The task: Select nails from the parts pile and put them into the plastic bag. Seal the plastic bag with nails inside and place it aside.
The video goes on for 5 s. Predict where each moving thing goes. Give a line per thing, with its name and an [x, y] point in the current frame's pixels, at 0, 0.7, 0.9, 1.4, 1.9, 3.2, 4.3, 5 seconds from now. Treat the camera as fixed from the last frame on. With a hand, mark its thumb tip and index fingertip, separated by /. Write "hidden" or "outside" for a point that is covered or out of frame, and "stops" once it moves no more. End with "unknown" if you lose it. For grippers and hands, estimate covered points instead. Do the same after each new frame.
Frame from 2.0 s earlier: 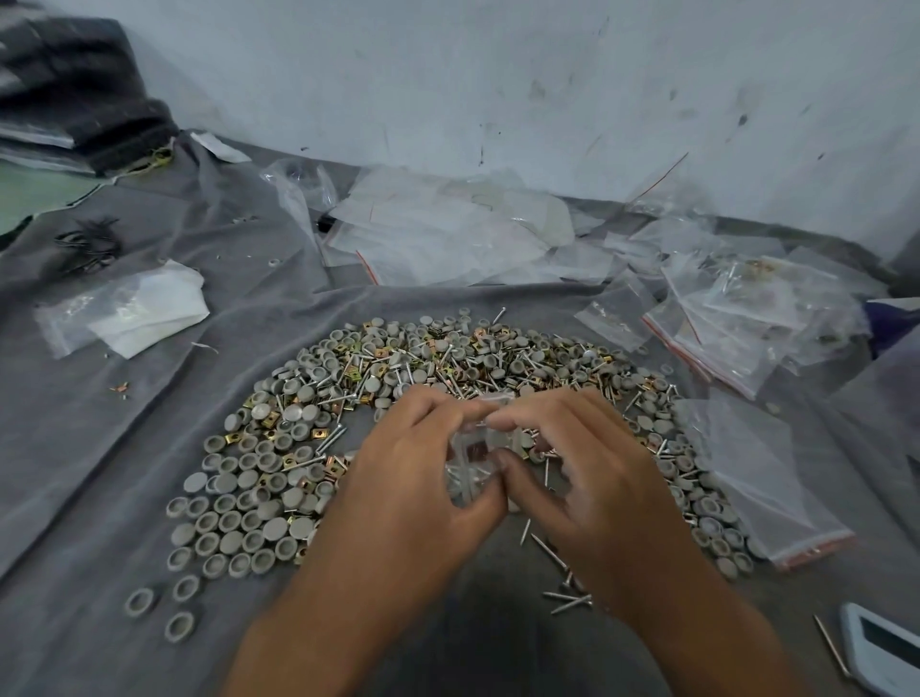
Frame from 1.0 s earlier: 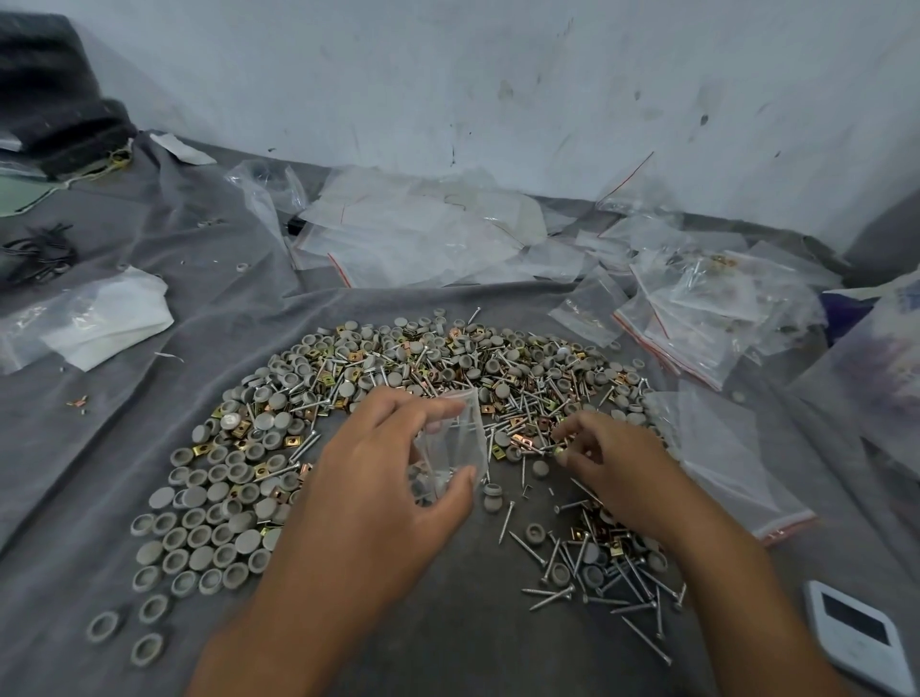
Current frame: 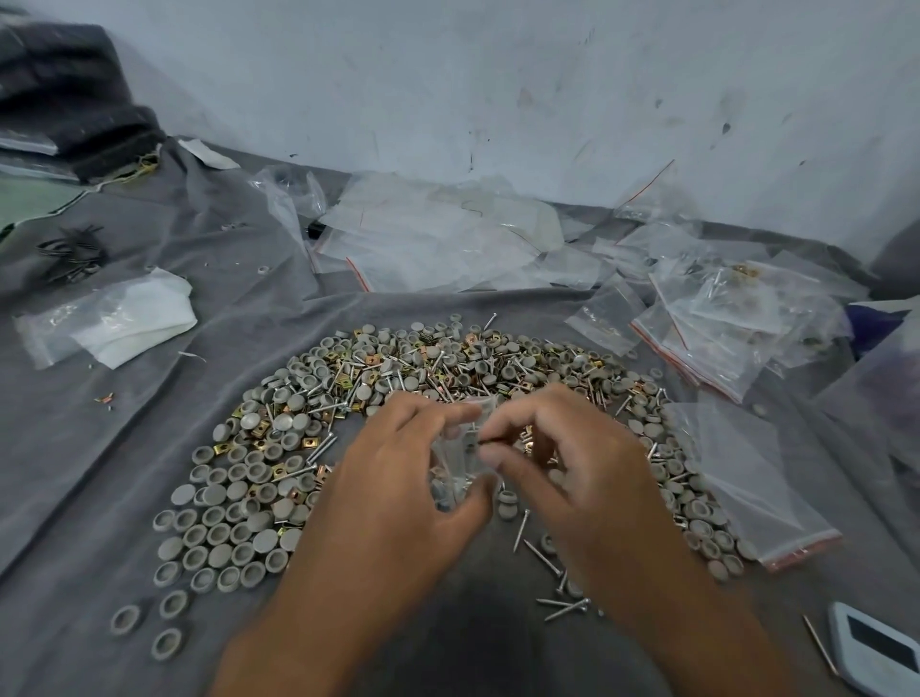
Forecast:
clear zip bag with small hardware: [460, 457] [469, 454] [470, 455] [464, 452] [464, 449] [466, 450] [469, 467] [485, 458]
left hand: [508, 483]/[497, 413] [502, 489]/[492, 412] [505, 488]/[496, 410] [503, 486]/[493, 406] [497, 485]/[489, 409] [500, 488]/[496, 412] [517, 489]/[504, 418] [460, 449]/[500, 412]
right hand: [478, 450]/[479, 440] [584, 385]/[586, 388] [548, 436]/[538, 426] [532, 469]/[535, 451] [535, 461]/[543, 459] [539, 431]/[539, 428] [495, 444]/[486, 428] [529, 426]/[527, 424]

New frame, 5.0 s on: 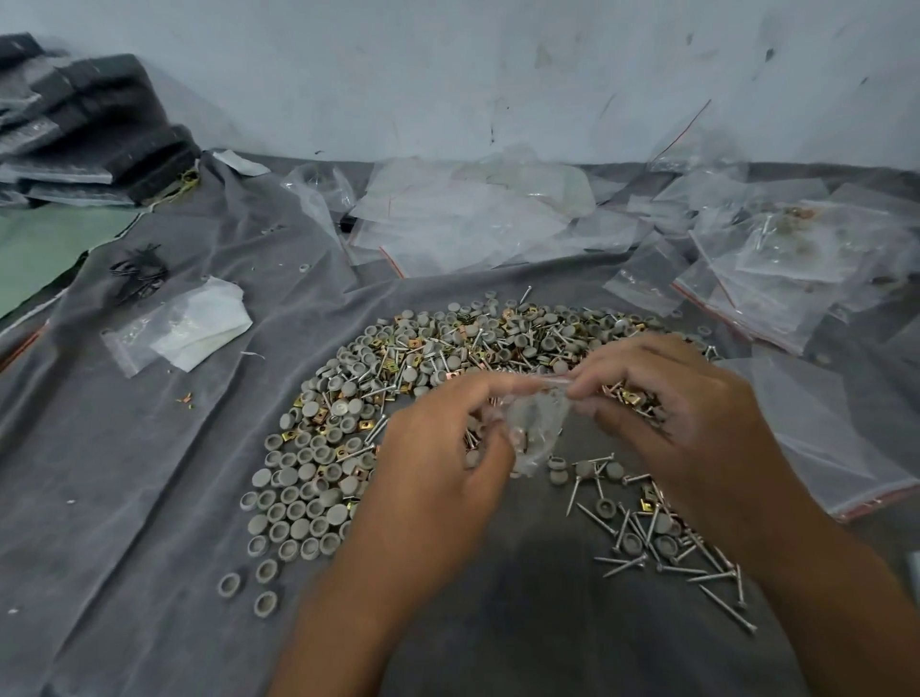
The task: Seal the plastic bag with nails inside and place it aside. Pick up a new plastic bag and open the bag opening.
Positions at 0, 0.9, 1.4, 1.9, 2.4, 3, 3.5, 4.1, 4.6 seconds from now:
clear zip bag with small hardware: [532, 425] [521, 428] [524, 439] [539, 426] [563, 409] [599, 399] [838, 100] [795, 251] [795, 251]
left hand: [507, 419]/[543, 381] [486, 377]/[468, 349] [544, 404]/[514, 351] [532, 406]/[490, 354] [504, 390]/[430, 382] [534, 401]/[487, 349] [488, 383]/[452, 320] [482, 383]/[458, 329] [493, 381]/[467, 327]
right hand: [573, 392]/[571, 390] [561, 391]/[573, 347] [561, 406]/[557, 364] [574, 401]/[576, 366] [614, 383]/[635, 355] [599, 359]/[624, 311] [850, 64]/[862, 40] [822, 236]/[823, 223] [832, 453]/[821, 446]

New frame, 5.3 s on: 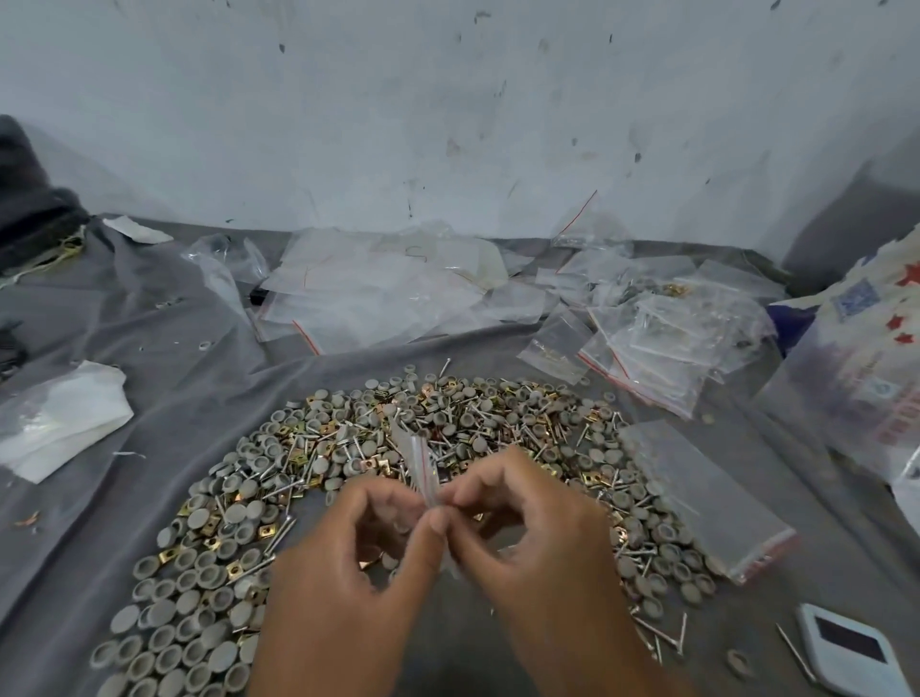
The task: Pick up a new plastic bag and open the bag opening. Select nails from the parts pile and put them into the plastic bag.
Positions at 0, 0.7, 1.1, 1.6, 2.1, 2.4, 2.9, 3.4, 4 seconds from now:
clear zip bag with red strip: [424, 481] [442, 478] [434, 495] [396, 483] [394, 512] [412, 511] [393, 537] [397, 531] [436, 510]
silver nail: hidden hidden hidden hidden hidden [521, 440] [400, 515] hidden hidden
left hand: [450, 536]/[430, 508] [404, 507]/[384, 525] [407, 517]/[431, 524] [406, 505]/[410, 472] [434, 542]/[414, 481] [435, 559]/[423, 494] [444, 540]/[433, 499] [445, 543]/[438, 496] [443, 497]/[452, 450]
right hand: [429, 509]/[455, 507] [486, 514]/[494, 515] [439, 538]/[441, 523] [533, 457]/[531, 447] [515, 475]/[510, 463] [518, 438]/[514, 440] [422, 529]/[421, 519] [426, 547]/[429, 512] [502, 479]/[498, 455]

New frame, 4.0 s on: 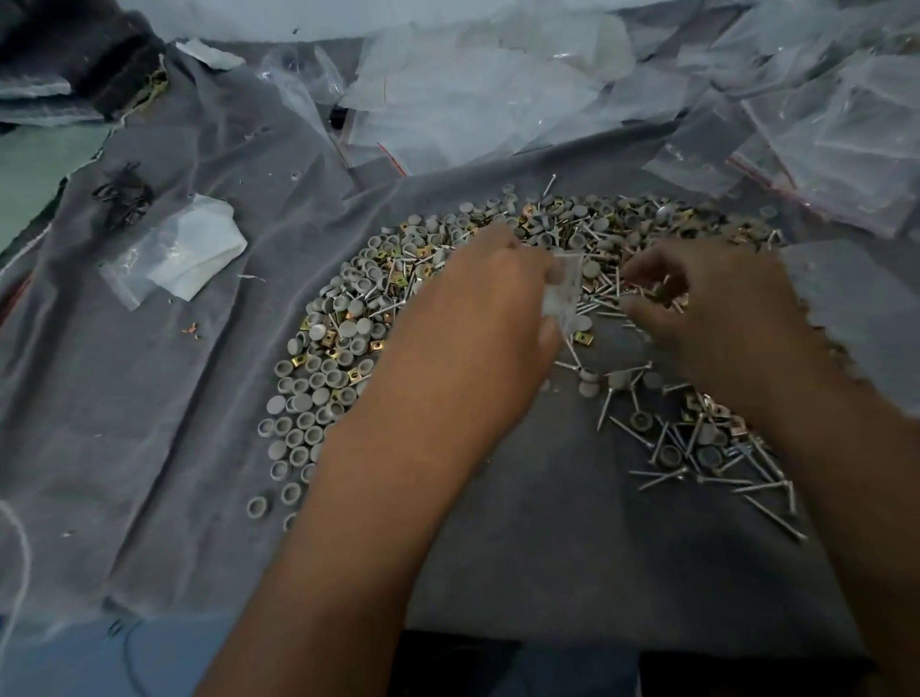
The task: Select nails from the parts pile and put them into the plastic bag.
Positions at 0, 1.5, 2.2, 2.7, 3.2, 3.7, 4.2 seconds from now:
clear zip bag with red strip: [561, 295] [550, 333] [545, 334] [545, 333] [541, 334] [528, 337] [539, 329]
silver nail: hidden hidden hidden [613, 315] [594, 313] [593, 318] [554, 274]
left hand: [556, 307]/[566, 257] [591, 359]/[555, 308] [582, 350]/[547, 292] [583, 351]/[550, 289] [577, 351]/[546, 293] [565, 357]/[535, 301] [572, 353]/[548, 297]
right hand: [621, 299]/[617, 272] [569, 281]/[557, 253] [611, 341]/[615, 313] [622, 315]/[620, 311] [607, 304]/[610, 303] [594, 322]/[607, 322] [565, 291]/[583, 278]

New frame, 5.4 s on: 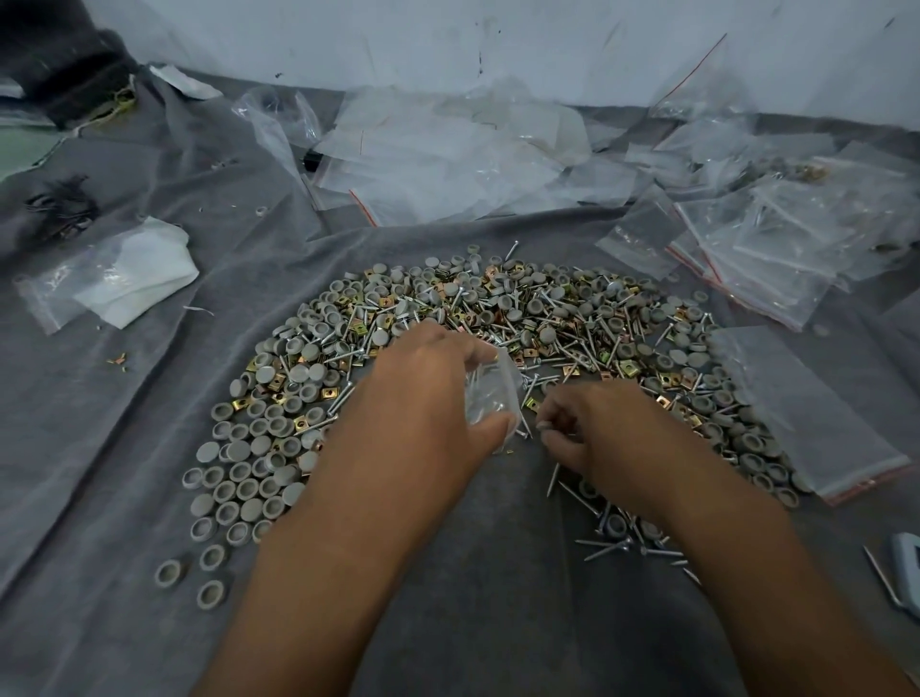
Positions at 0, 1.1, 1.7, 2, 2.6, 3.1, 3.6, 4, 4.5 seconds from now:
clear zip bag with red strip: [492, 394] [508, 360] [501, 334] [497, 333] [510, 342] [520, 324] [545, 339] [543, 345] [555, 357]
gray plastic caps: hidden hidden hidden hidden hidden [589, 504] [614, 353] [552, 344] hidden
left hand: [516, 415]/[498, 351] [529, 379]/[504, 316] [513, 350]/[498, 298] [509, 348]/[492, 288] [505, 348]/[526, 291] [511, 342]/[533, 278] [508, 321]/[515, 318] [521, 328]/[522, 333] [521, 348]/[519, 354]
right hand: [541, 428]/[538, 432] [574, 465]/[562, 443] [584, 458]/[584, 451] [577, 465]/[578, 455] [586, 495]/[580, 486] [582, 500]/[577, 489] [598, 369]/[607, 360] [554, 342]/[555, 333] [560, 301]/[555, 283]

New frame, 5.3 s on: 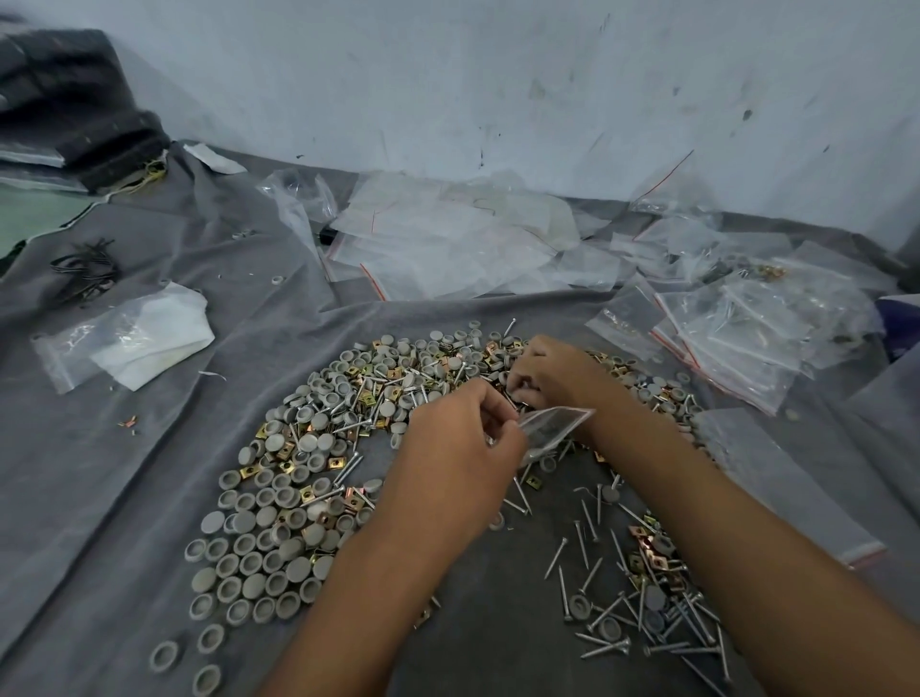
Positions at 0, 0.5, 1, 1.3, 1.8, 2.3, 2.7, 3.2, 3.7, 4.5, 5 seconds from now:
clear zip bag with red strip: [548, 431] [548, 428] [547, 426] [546, 425] [534, 426] [514, 411] [522, 417] [532, 425] [525, 430] [520, 420] [521, 421]
brass square nut: hidden hidden hidden hidden hidden hidden hidden [576, 374] [535, 407] hidden hidden
left hand: [516, 419]/[517, 426] [519, 418]/[519, 426] [518, 418]/[518, 425] [515, 414]/[517, 422] [502, 398]/[502, 406] [480, 380]/[478, 387] [494, 390]/[493, 395] [508, 401]/[507, 406] [511, 402]/[507, 408] [492, 394]/[494, 400] [493, 395]/[497, 403]
right hand: [509, 389]/[510, 384] [560, 386]/[556, 395] [573, 390]/[574, 384] [585, 406]/[591, 396] [565, 450]/[575, 436] [578, 459]/[586, 455] [576, 460]/[568, 450] [578, 377]/[574, 367] [546, 407]/[544, 395] [558, 435]/[559, 443] [554, 448]/[550, 433]

